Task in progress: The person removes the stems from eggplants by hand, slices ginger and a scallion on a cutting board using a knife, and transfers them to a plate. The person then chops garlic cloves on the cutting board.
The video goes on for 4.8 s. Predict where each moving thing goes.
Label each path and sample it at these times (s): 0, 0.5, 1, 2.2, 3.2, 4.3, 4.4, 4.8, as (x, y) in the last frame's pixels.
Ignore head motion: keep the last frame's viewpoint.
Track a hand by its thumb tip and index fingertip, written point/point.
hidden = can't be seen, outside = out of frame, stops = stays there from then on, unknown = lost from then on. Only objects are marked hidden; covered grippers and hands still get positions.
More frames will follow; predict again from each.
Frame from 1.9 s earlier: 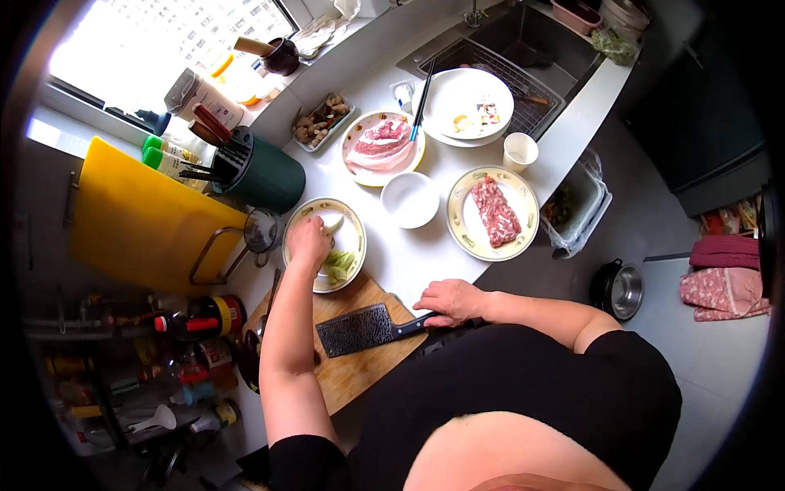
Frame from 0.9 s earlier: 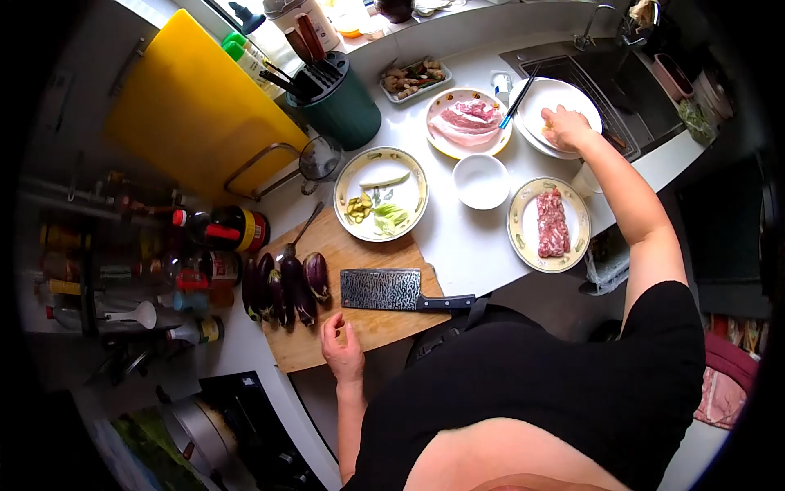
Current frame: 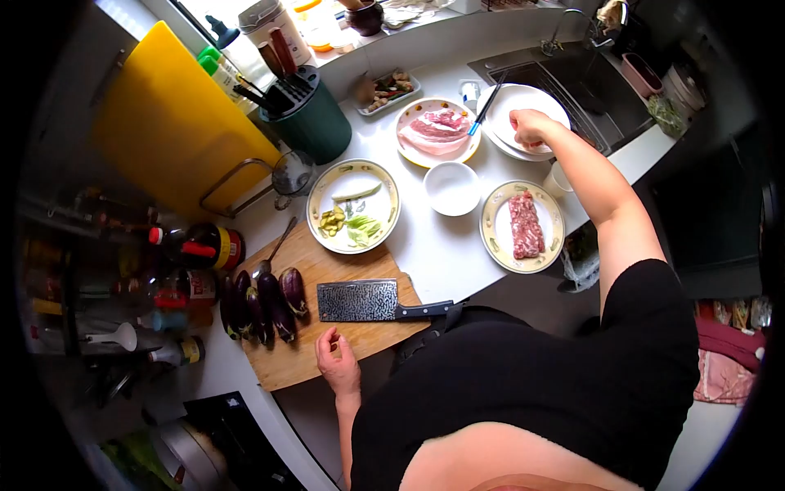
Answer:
cleaver with black handle: (372, 302) (372, 302) (372, 302) (372, 302) (374, 297) (389, 288) (393, 290) (409, 297)
peeled garlic cloves: (519, 130) (522, 128) (521, 140) hidden (337, 334) (354, 299) (354, 298) (356, 288)
left hand: (341, 338)/(335, 330) (351, 337)/(346, 328) (353, 340)/(348, 331) (328, 341)/(316, 332) (347, 344)/(317, 316) (352, 302)/(341, 299) (352, 299)/(342, 297) (363, 293)/(346, 285)
right hand: (522, 141)/(517, 130) (525, 140)/(518, 131) (522, 152)/(516, 141) (334, 350)/(319, 335) (404, 324)/(399, 308) (411, 313)/(413, 301) (416, 314)/(417, 303) (438, 322)/(438, 312)

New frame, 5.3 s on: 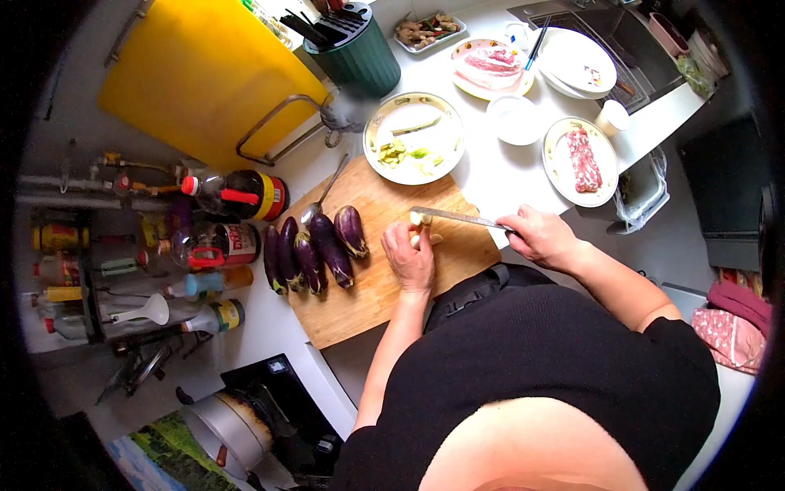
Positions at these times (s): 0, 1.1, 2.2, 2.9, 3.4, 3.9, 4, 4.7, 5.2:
cleaver with black handle: (469, 218) (459, 222) (445, 216) (443, 218) (452, 224) (445, 220) (450, 223) (437, 217) (446, 223)
peeled garlic cloves: (421, 228) (424, 219) (429, 215) stops
left hand: (424, 230)/(413, 225) (428, 227)/(424, 213) (428, 226)/(422, 222) stops
right hand: (511, 238)/(504, 223) (502, 237)/(495, 223) (483, 232)/(484, 225) (479, 233)/(481, 227) (491, 239)/(493, 234) (485, 236)/(486, 231) (491, 238)/(492, 233) (473, 233)/(476, 229) (489, 237)/(489, 232)

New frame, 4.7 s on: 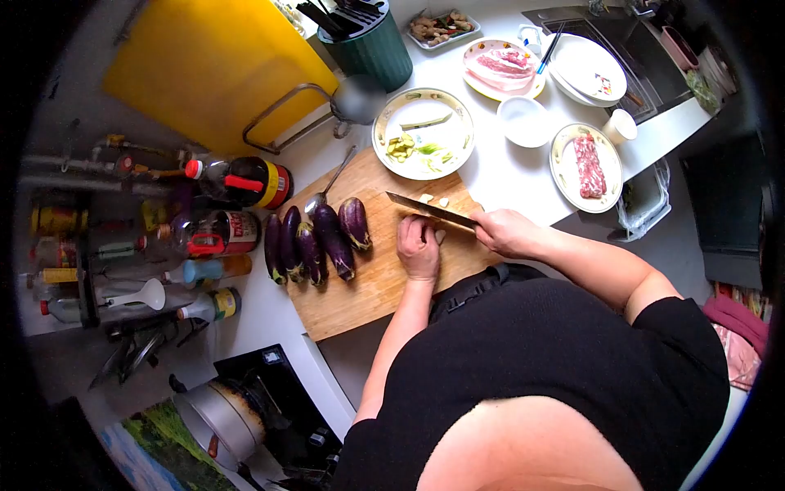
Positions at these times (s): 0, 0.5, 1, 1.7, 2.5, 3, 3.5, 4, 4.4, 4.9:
cleaver with black handle: (443, 214) (451, 220) (439, 219) (454, 224) (447, 223) (454, 238) (454, 240) (445, 229) (458, 238) (460, 239)
left hand: (426, 227)/(425, 223) (427, 224)/(426, 222) (426, 227)/(425, 224) (418, 233)/(415, 230) (426, 237)/(419, 231) (423, 246)/(420, 238) (435, 244)/(432, 235) stops
right hand: (479, 232)/(481, 228) (494, 236)/(495, 231) (475, 234)/(479, 231) (492, 240)/(493, 236) (480, 242)/(485, 241) (494, 254)/(496, 247) (497, 257)/(501, 251) (481, 249)/(484, 242) (499, 255)/(501, 248) (498, 257)/(501, 250)

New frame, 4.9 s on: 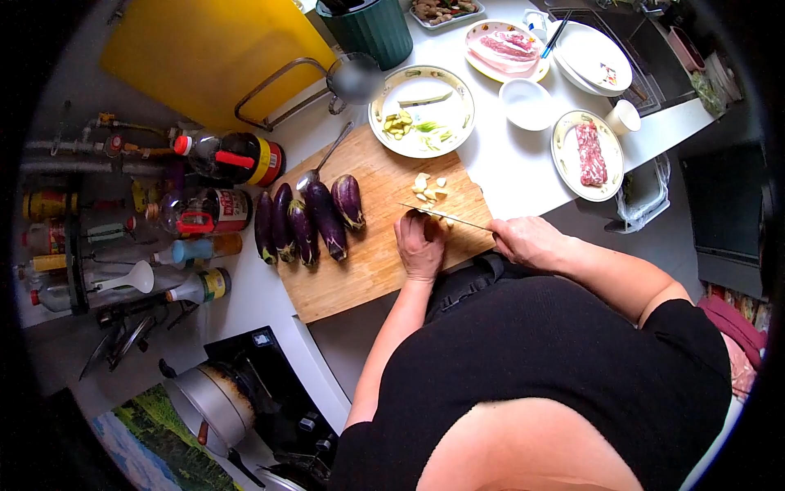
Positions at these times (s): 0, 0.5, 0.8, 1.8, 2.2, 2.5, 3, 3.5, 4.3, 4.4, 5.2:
cleaver with black handle: (457, 220) (444, 213) (447, 217) (443, 219) (433, 216) (436, 215) (441, 220) (432, 213) (440, 223) (440, 223) (438, 216)
left hand: (437, 225)/(428, 217) (436, 228)/(426, 219) (437, 226)/(426, 217) (433, 226)/(424, 217) (434, 228)/(423, 221) (432, 229)/(423, 223) (429, 226)/(424, 221) (425, 229)/(421, 223) (423, 229)/(421, 224) (423, 229)/(421, 225) (413, 227)/(412, 223)
right hand: (496, 240)/(500, 233) (481, 235)/(483, 231) (488, 237)/(490, 232) (483, 240)/(488, 237) (469, 234)/(473, 230) (476, 235)/(478, 231) (479, 241)/(485, 238) (468, 237)/(471, 232) (479, 242)/(480, 239) (479, 244)/(481, 241) (476, 237)/(477, 235)

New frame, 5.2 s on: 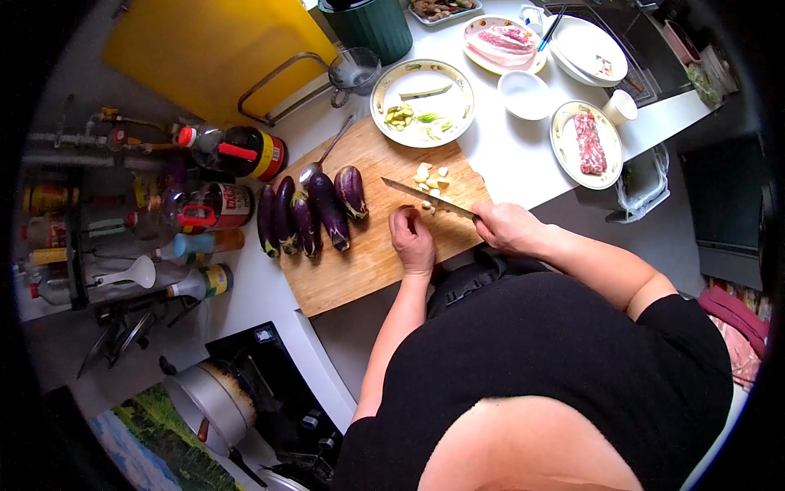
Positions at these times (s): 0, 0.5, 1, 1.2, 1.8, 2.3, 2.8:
left hand: (416, 216)/(415, 212) (425, 217)/(425, 211) (424, 217)/(422, 213) (421, 216)/(420, 211) (424, 217)/(423, 211) (403, 216)/(396, 213) (372, 224)/(369, 216)

